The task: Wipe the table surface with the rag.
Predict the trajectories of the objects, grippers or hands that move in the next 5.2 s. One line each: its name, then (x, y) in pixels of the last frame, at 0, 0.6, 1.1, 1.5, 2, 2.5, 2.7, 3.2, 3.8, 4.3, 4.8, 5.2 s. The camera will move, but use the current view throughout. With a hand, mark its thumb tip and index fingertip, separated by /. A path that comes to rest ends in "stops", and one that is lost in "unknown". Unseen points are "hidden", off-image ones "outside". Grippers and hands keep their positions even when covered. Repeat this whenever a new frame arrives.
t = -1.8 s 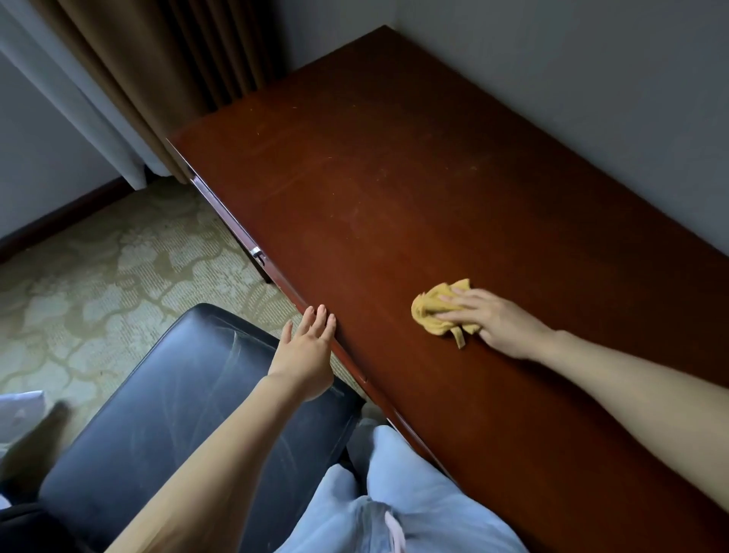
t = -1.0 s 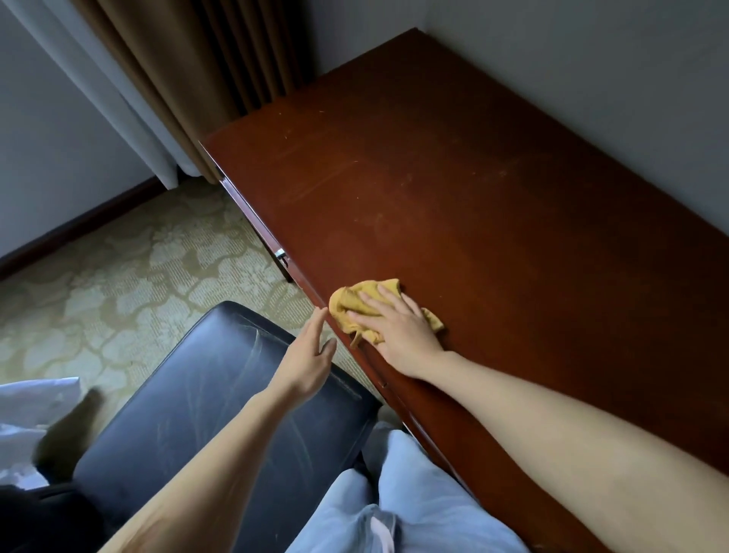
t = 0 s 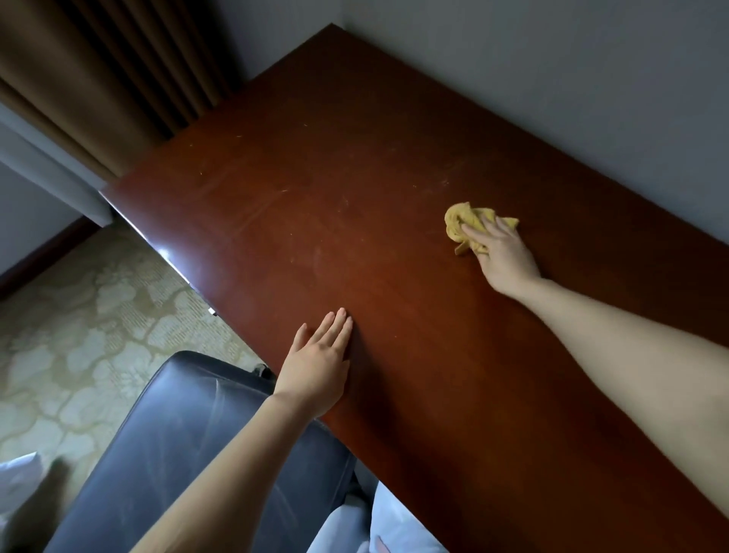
yellow rag: (473, 226) (378, 320) (454, 361) (481, 235) (414, 186) (437, 296) (485, 291) (523, 171) (451, 191) (532, 252) (533, 147) (461, 169)
left hand: (346, 351)/(347, 307) (327, 334)/(338, 292) (392, 331)/(391, 284) (405, 326)/(395, 268) (401, 309)/(394, 267) (406, 286)/(390, 257) (428, 283)/(418, 243) (443, 269)/(423, 217) (435, 243)/(418, 215) (467, 243)/(458, 206) stops
right hand: (477, 247)/(465, 220) (386, 343)/(359, 321) (491, 391)/(451, 374) (498, 257)/(472, 230) (412, 205)/(400, 184) (448, 323)/(430, 313) (500, 318)/(482, 305) (524, 192)/(513, 170) (453, 213)/(437, 195) (565, 269)/(527, 256) (527, 165)/(522, 142) (463, 190)/(449, 165)

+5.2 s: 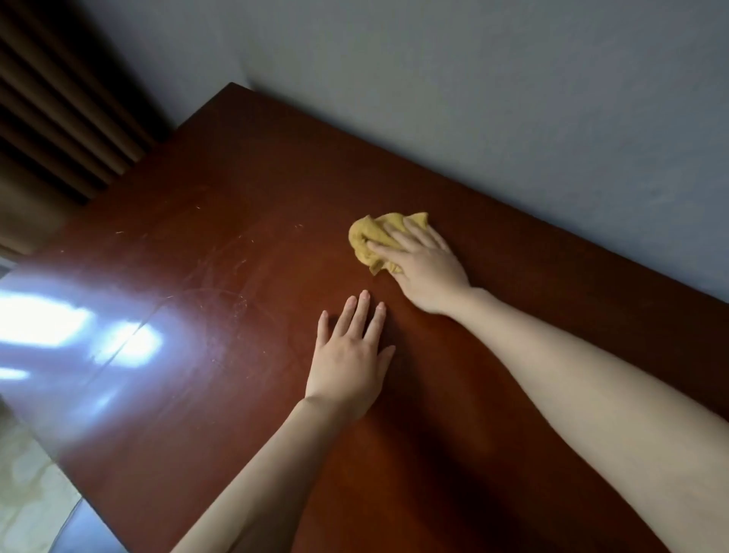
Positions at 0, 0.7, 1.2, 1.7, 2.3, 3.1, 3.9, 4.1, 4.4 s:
yellow rag: (383, 239) (531, 274) (460, 243) (390, 421) (509, 424) (348, 309) (345, 528) (349, 462) (290, 376)
left hand: (392, 338)/(380, 293) (400, 343)/(381, 294) (361, 388)/(347, 333) (359, 470)/(341, 401) (361, 480)/(345, 410) (250, 529)/(185, 456) outside/(140, 493) outside/(142, 493) outside/(141, 492)
right hand: (389, 264)/(368, 236) (565, 301)/(524, 273) (459, 267)/(447, 236) (412, 451)/(374, 424) (559, 451)/(497, 426) (350, 336)/(332, 301) outside (403, 489)/(344, 481) (314, 399)/(272, 369)

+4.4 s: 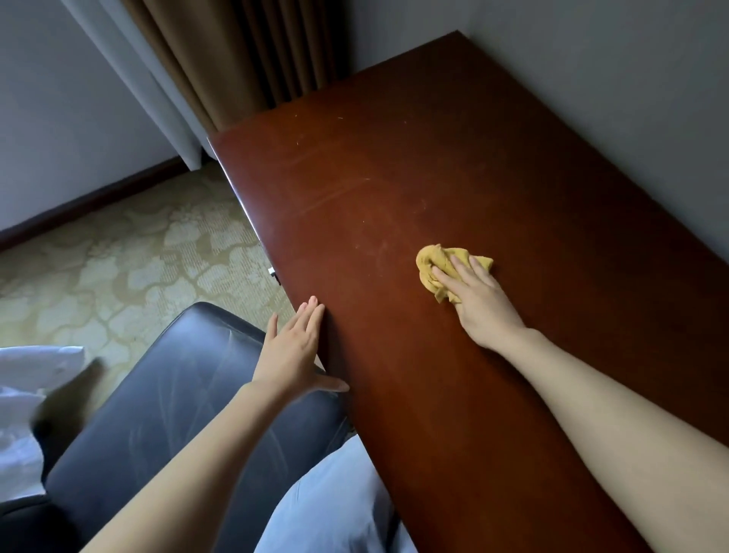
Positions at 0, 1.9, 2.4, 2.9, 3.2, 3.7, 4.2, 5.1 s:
yellow rag: (447, 270) (447, 214) (491, 231) (538, 248) (584, 198) (491, 188) (530, 245) (559, 135)
left hand: (352, 387)/(320, 297) (364, 191)/(382, 157) (410, 203)/(433, 179) (431, 218)/(452, 187) (431, 208)/(456, 188) (436, 196)/(453, 193) (466, 195)/(503, 185) (480, 197)/(512, 182)
right hand: (458, 294)/(435, 259) (442, 238)/(441, 203) unknown

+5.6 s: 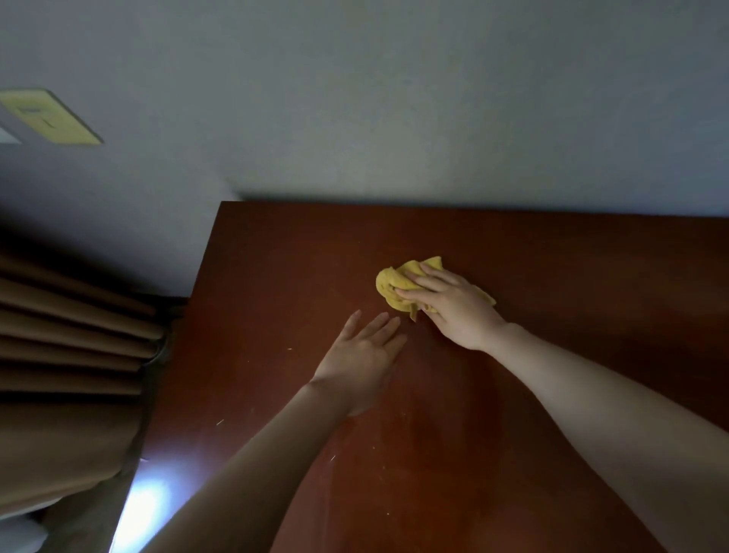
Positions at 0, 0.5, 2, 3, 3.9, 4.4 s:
yellow rag: (410, 285) (509, 278) (461, 430) (528, 475) (477, 483) (515, 474)
left hand: (398, 355)/(409, 322) (415, 372)/(436, 337) (395, 425)/(399, 395) (404, 442)/(418, 425) (381, 478)/(370, 412) (361, 552)/(371, 419)
right hand: (423, 305)/(397, 285) (529, 305)/(500, 273) (458, 388)/(449, 414) (500, 501)/(486, 458) (469, 518)/(466, 479) (540, 523)/(519, 484)

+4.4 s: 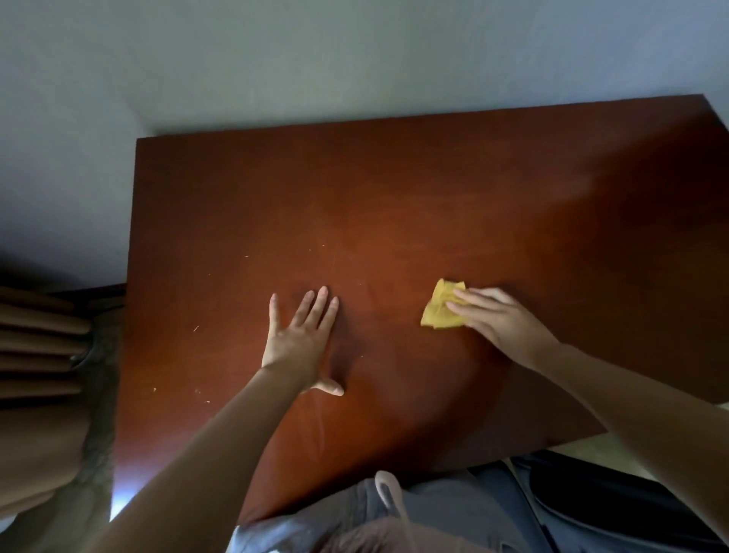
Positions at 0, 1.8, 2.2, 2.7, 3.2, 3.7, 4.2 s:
yellow rag: (449, 304) (392, 246) (332, 204) (324, 315) (400, 322) (351, 194) (282, 178)
left hand: (346, 389)/(333, 291) (336, 375)/(316, 282) (327, 361)/(286, 282) (294, 325)/(270, 274) (330, 305)/(296, 245) stops
right hand: (470, 331)/(452, 309) (411, 265)/(393, 248) (347, 218)/(326, 196) (338, 336)/(312, 326) (422, 332)/(389, 330) (370, 206)/(349, 192) (304, 186)/(273, 174)

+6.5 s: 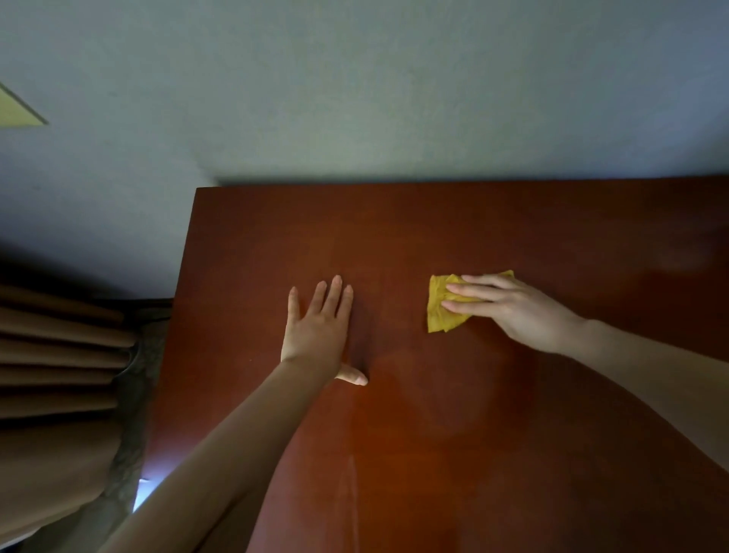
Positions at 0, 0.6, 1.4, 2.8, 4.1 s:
yellow rag: (458, 300) (437, 190) (418, 363) (343, 313) (430, 344)
left hand: (367, 378)/(346, 278) (369, 377)/(347, 276) (378, 393)/(354, 292) (340, 476)/(275, 400) outside/(298, 440)
right hand: (470, 310)/(438, 303) (452, 209)/(432, 180) (441, 382)/(404, 369) (369, 324)/(332, 305) (463, 375)/(426, 330)

